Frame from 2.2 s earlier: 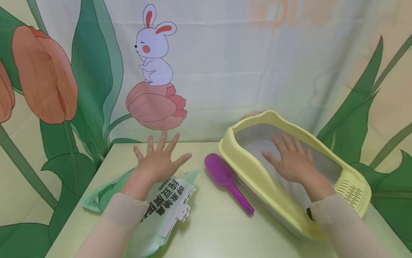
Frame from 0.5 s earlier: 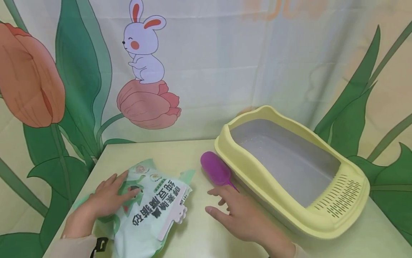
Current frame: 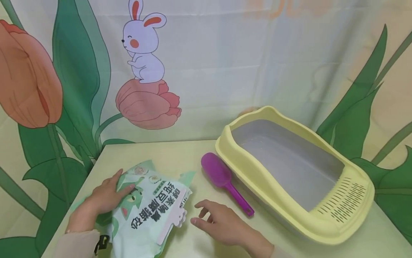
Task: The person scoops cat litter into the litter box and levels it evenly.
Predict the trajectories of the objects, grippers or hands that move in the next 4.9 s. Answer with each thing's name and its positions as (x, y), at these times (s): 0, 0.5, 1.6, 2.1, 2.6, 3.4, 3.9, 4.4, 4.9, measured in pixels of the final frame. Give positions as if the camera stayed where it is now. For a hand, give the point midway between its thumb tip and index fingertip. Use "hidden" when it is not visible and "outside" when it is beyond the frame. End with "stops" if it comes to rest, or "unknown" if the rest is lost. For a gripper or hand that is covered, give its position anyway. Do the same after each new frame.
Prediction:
white bag sealing clip: (173, 216) (173, 216) (178, 204) stops
green and white cat litter bag: (142, 211) (142, 207) (148, 198) stops
right hand: (189, 204) (181, 199) stops

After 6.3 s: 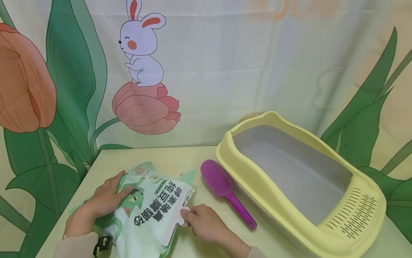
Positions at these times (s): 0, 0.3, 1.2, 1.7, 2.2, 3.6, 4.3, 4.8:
white bag sealing clip: (177, 215) (178, 215) (182, 215) (183, 215) (185, 215) (189, 217) (192, 217) (196, 216)
right hand: (183, 208) (183, 208) (187, 206) (188, 206) (190, 206) (195, 207) (196, 207) (198, 205)

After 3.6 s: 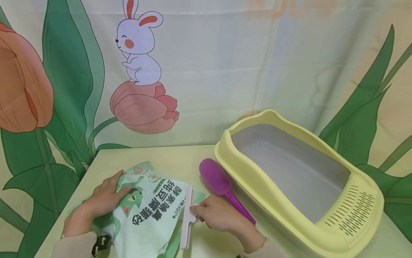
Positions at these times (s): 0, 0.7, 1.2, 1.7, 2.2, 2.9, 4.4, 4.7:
white bag sealing clip: (188, 216) (191, 216) (195, 215) (198, 211) (200, 212) (205, 213) (209, 230) (210, 231)
right hand: (193, 206) (195, 206) (197, 204) (200, 201) (201, 202) (204, 204) (208, 217) (209, 217)

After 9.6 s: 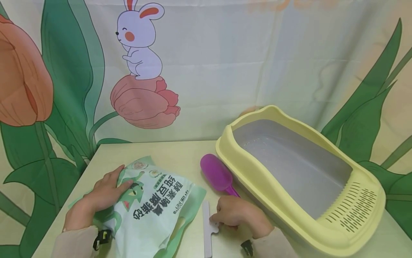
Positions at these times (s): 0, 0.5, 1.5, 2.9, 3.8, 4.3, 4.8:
purple plastic scoop: (223, 182) (223, 182) (223, 181) (222, 182) (217, 177) (220, 174) (221, 197)
right hand: (212, 211) (212, 204) (217, 190) (224, 191) (222, 185) (224, 182) (227, 197)

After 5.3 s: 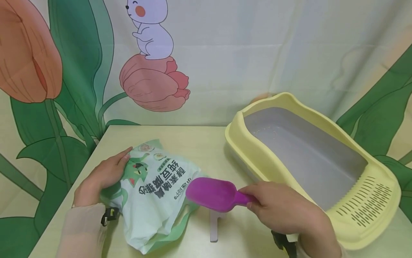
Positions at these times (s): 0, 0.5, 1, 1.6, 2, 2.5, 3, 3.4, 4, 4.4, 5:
purple plastic scoop: (227, 197) (222, 195) (210, 193) (190, 200) (184, 189) (185, 186) (199, 193) (205, 197) (192, 198) (184, 196) (182, 196)
right hand: (234, 196) (230, 196) (215, 194) (194, 199) (186, 185) (188, 183) (200, 191) (206, 194) (200, 197) (189, 196) (182, 193)

